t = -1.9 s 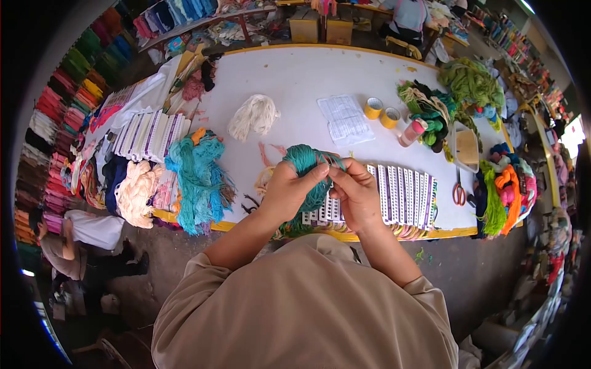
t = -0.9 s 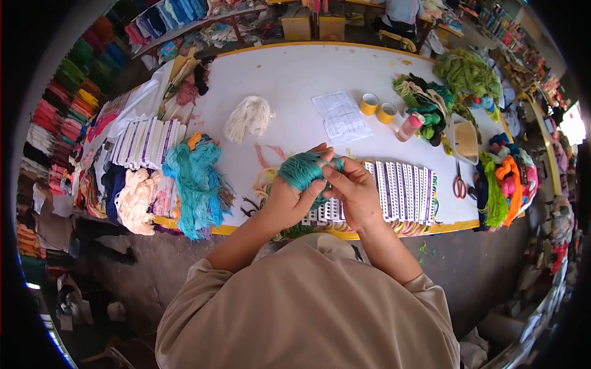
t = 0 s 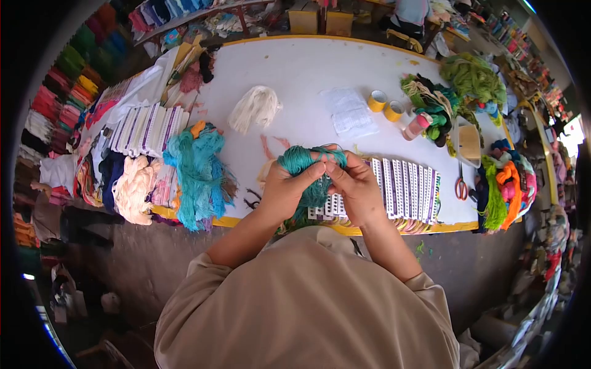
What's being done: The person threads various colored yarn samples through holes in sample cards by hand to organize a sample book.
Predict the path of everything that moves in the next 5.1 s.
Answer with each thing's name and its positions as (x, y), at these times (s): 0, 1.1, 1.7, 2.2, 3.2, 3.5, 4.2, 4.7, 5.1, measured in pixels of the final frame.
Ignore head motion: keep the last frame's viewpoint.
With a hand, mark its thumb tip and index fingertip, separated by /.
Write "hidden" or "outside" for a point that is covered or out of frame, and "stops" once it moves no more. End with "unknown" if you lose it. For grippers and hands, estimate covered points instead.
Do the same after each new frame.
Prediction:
teal yarn hank: (307, 168) (218, 169) (260, 161) (264, 152) (269, 147) (251, 147) (284, 128) (262, 135) (266, 150)
white and purple perforated sample card: (312, 213) (312, 213) (312, 214) (314, 209) (314, 202) (312, 199) stops
left hand: (318, 164)/(327, 159) (173, 144)/(181, 141) (310, 156)/(309, 160) (304, 149)/(303, 155) (290, 145)/(290, 151) (229, 127)/(233, 131) (285, 114)/(300, 116) (279, 134)/(285, 134) (258, 132)/(290, 135)
right hand: (331, 164)/(326, 161) (439, 163)/(439, 163) (316, 155)/(316, 154) (317, 150)/(318, 152) (322, 154)/(322, 158) (321, 154)/(322, 160) (300, 129)/(299, 127) (291, 138)/(286, 135) (283, 154)/(283, 150)

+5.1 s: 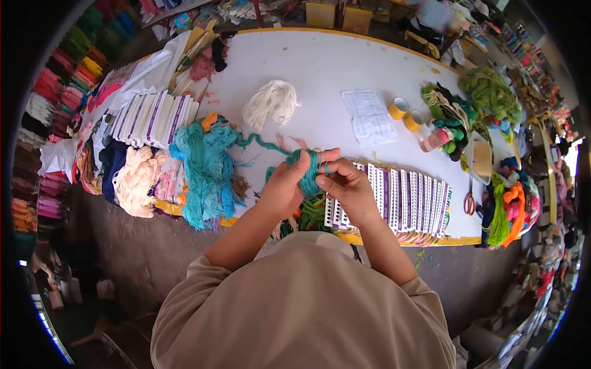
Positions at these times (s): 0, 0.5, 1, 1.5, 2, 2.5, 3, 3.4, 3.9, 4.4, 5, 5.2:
teal yarn hank: (305, 170) (304, 169) (301, 168) (304, 170) (299, 167) (298, 166) (268, 164) (234, 175) (287, 157) (293, 155) (295, 151) (291, 155)
white and purple perforated sample card: (338, 212) (338, 212) (338, 212) (338, 212) (338, 212) (338, 212) (338, 212) (338, 212) (335, 204) (336, 201) stops
left hand: (300, 151)/(332, 155) (322, 168)/(328, 170) (314, 160)/(326, 162) (312, 160)/(336, 158) (306, 157)/(324, 159) (316, 162)/(326, 161) (196, 141)/(201, 140) (171, 149)/(178, 147) (346, 158)/(342, 164) (342, 158)/(341, 164) (337, 151)/(335, 158) (336, 150)/(336, 158)
right hand: (322, 176)/(322, 170) (339, 177)/(335, 169) (346, 168)/(343, 168) (326, 177)/(324, 170) (333, 171)/(329, 169) (326, 170)/(323, 165) (450, 176)/(447, 175) (478, 188)/(476, 187) (347, 161)/(348, 161) stops

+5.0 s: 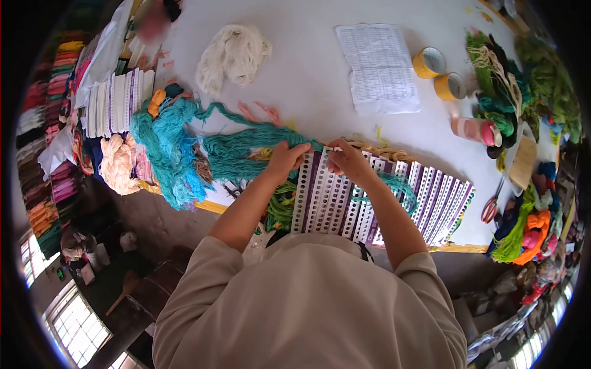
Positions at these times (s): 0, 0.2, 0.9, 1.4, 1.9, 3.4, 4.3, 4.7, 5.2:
teal yarn hank: (242, 152) (241, 152) (251, 156) (234, 153) (218, 166) (197, 305) (206, 310) (210, 313) (206, 308)
left hand: (309, 144)/(306, 155) (311, 137)/(310, 148) (322, 168)/(325, 164) (209, 134)/(214, 146) (187, 135)/(199, 141) (192, 313)/(223, 304) (221, 323)/(238, 313) (197, 315)/(227, 312) (226, 322)/(236, 314)
right hand: (331, 154)/(330, 151) (330, 156)/(330, 150) (330, 160)/(328, 154) (334, 148)/(334, 153) (330, 151)/(330, 149) (228, 319)/(226, 311) (238, 322)/(237, 323) (244, 325)/(243, 318) (244, 324)/(241, 317)

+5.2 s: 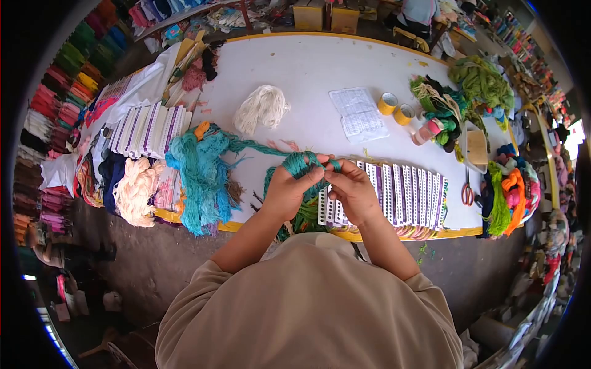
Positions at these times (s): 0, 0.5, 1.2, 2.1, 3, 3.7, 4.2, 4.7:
teal yarn hank: (299, 167) (300, 167) (290, 169) (249, 183) (290, 155) (294, 149) (294, 147) (277, 149)
left hand: (317, 169)/(325, 161) (319, 168)/(321, 168) (304, 163)/(314, 163) (164, 155)/(165, 155) (342, 158)/(340, 165) (337, 151)/(339, 156) (323, 151)/(321, 158) (265, 123)/(266, 135)
right hand: (329, 173)/(327, 167) (332, 169)/(329, 168) (320, 172)/(318, 168) (484, 179)/(484, 180) (347, 156)/(346, 157) (347, 158)/(344, 160) stops

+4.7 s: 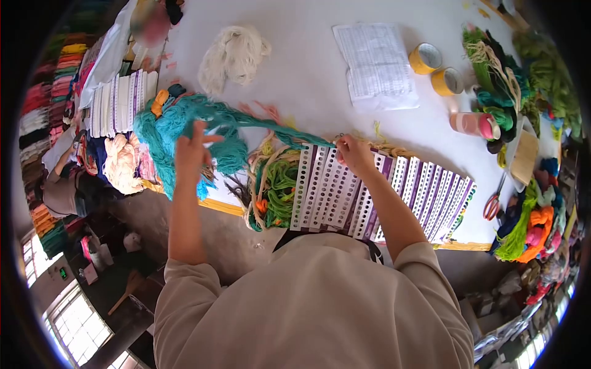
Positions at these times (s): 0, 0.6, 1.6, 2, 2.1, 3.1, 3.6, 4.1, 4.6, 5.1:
teal yarn hank: (224, 153) (217, 236) (206, 276) (215, 285) (214, 286) (204, 279) (196, 231) (192, 166) (255, 156) (263, 150)
left hand: (199, 123)/(210, 128) (238, 245)/(265, 227) (211, 285)/(245, 262) (184, 279)/(238, 265) (175, 282)/(241, 270) (208, 285)/(236, 281) (123, 181)/(126, 183) (116, 163)/(117, 157) (340, 146)/(336, 154) (344, 148)/(344, 156)
right hand: (341, 146)/(340, 146) (260, 244)/(259, 236) (245, 289)/(241, 281) (251, 290)/(247, 285) (248, 289)/(245, 281) (242, 291)/(243, 282) (457, 250)/(451, 249) (523, 242)/(519, 242) (364, 149)/(362, 147) (353, 148)/(353, 146)

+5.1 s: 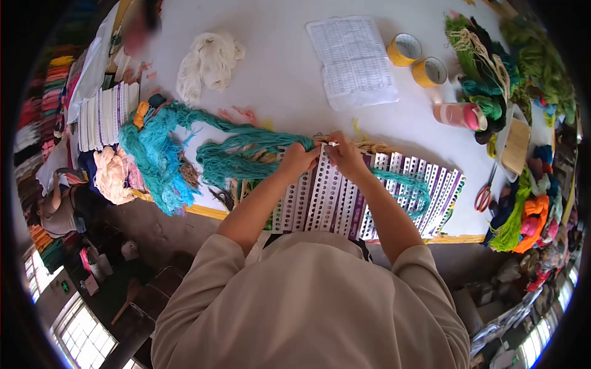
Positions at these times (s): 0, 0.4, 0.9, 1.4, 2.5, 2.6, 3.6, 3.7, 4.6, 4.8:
teal yarn hank: (238, 157) (239, 153) (239, 154) (239, 155) (209, 157) (205, 161) (198, 275) (198, 279) (208, 296) (209, 298)
white and purple perforated sample card: (318, 186) (317, 188) (317, 188) (316, 187) (315, 190) (316, 190) (278, 283) stops
left hand: (320, 149)/(320, 157) (308, 142)/(310, 153) (311, 141)/(308, 155) (312, 150)/(313, 151) (159, 133)/(172, 137) (164, 135)/(178, 142) (221, 286)/(233, 276) (227, 291)/(236, 282) (204, 306)/(240, 298) (204, 303)/(238, 296)
right hand: (329, 148)/(329, 146) (330, 149)/(328, 148) (329, 149)/(328, 149) (328, 149)/(327, 148) (330, 146)/(330, 149) (329, 146)/(329, 149) (242, 293)/(241, 288) (241, 298)/(240, 293) (243, 301)/(239, 293) (248, 306)/(241, 294)

